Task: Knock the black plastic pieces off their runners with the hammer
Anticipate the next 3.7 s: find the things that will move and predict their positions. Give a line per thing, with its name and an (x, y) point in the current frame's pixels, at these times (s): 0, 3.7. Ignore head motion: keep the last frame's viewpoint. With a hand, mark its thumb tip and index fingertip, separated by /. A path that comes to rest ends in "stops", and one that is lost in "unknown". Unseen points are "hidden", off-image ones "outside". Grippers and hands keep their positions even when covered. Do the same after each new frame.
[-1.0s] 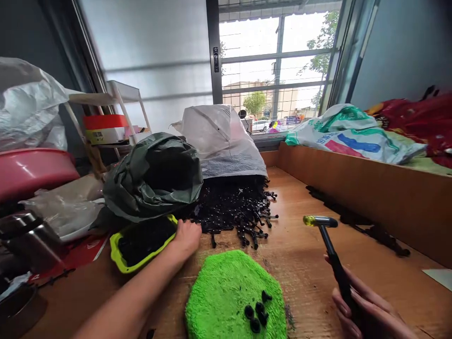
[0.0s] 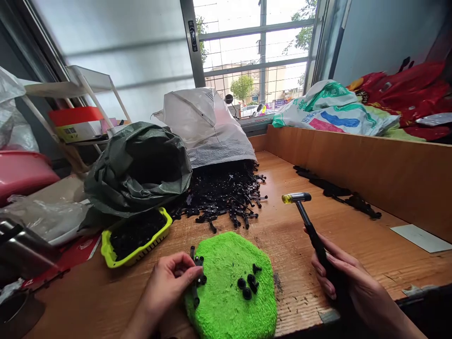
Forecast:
small hammer with black handle and yellow tip: (314, 238) (298, 267)
black plastic runner with pieces: (197, 273) (229, 284)
left hand: (202, 271)/(197, 274) (238, 284)/(229, 269)
right hand: (328, 252)/(310, 232) (330, 298)/(302, 260)

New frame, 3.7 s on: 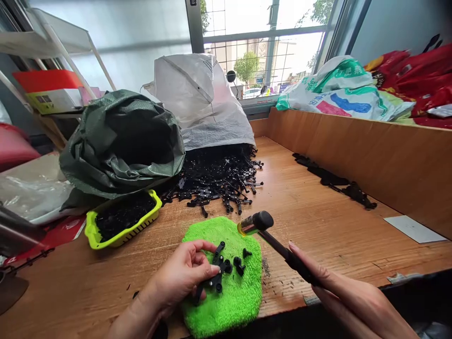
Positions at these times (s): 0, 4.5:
small hammer with black handle and yellow tip: (288, 254) (258, 261)
black plastic runner with pieces: (215, 269) (204, 251)
left hand: (225, 270)/(217, 254) (212, 247)/(201, 239)
right hand: (318, 285)/(293, 249) (294, 284)/(266, 253)

